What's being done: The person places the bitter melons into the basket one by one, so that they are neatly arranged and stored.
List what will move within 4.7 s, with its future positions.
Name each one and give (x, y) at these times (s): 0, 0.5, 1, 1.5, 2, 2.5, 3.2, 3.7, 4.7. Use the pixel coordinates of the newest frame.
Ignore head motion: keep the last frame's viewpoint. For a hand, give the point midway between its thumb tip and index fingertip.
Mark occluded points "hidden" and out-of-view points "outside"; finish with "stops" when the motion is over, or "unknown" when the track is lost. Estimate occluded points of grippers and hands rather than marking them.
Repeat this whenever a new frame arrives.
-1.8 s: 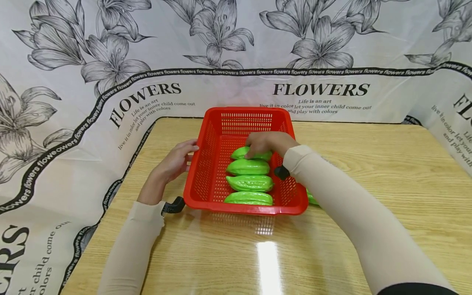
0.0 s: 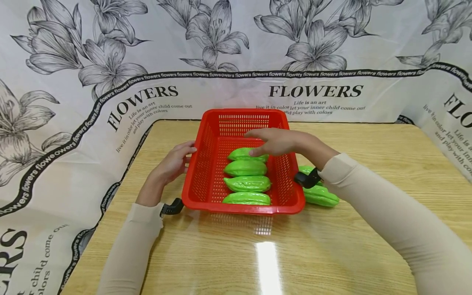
green bitter melon: (309, 171) (309, 171) (309, 171) (309, 171) (309, 171) (315, 175) (319, 169) (324, 153) (284, 128)
right hand: (253, 145) (263, 150) (293, 154) (314, 161) (319, 168) (318, 173) (326, 167) (332, 150) (293, 126)

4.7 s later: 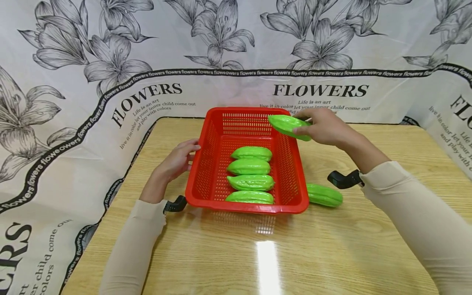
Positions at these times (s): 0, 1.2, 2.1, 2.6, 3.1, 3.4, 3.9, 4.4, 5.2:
green bitter melon: (290, 127) (257, 128) (252, 135) (251, 141) stops
right hand: (298, 126) (264, 126) (260, 134) (259, 139) (257, 140) (256, 140) (256, 137) (258, 131) (264, 141)

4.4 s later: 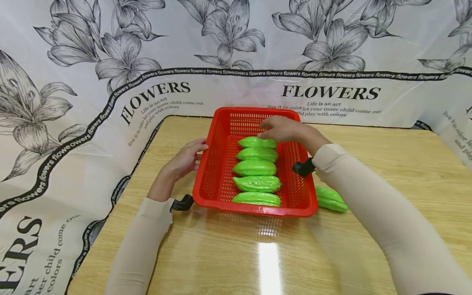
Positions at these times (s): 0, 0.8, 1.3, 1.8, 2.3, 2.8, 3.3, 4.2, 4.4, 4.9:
green bitter melon: (329, 198) (329, 198) (329, 198) (329, 198) (329, 198) (334, 201) (333, 202) (339, 182) (343, 174) (338, 149)
right hand: (266, 132) (273, 142) (298, 151) (323, 166) (327, 191) (327, 196) (329, 196) (341, 177) (347, 169) (341, 145)

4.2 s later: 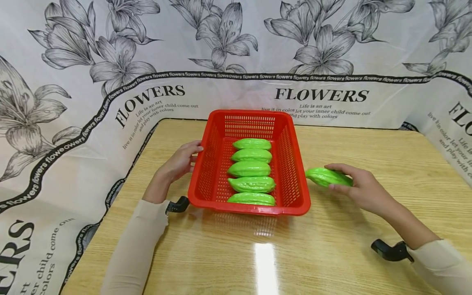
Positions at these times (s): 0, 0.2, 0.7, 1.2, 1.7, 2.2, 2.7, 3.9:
green bitter melon: (329, 179) (332, 171) (327, 147) (306, 131) (285, 114) (270, 113) (259, 118) (254, 133)
right hand: (332, 176) (338, 168) (332, 145) (313, 130) (292, 112) (276, 112) (263, 117) (256, 130)

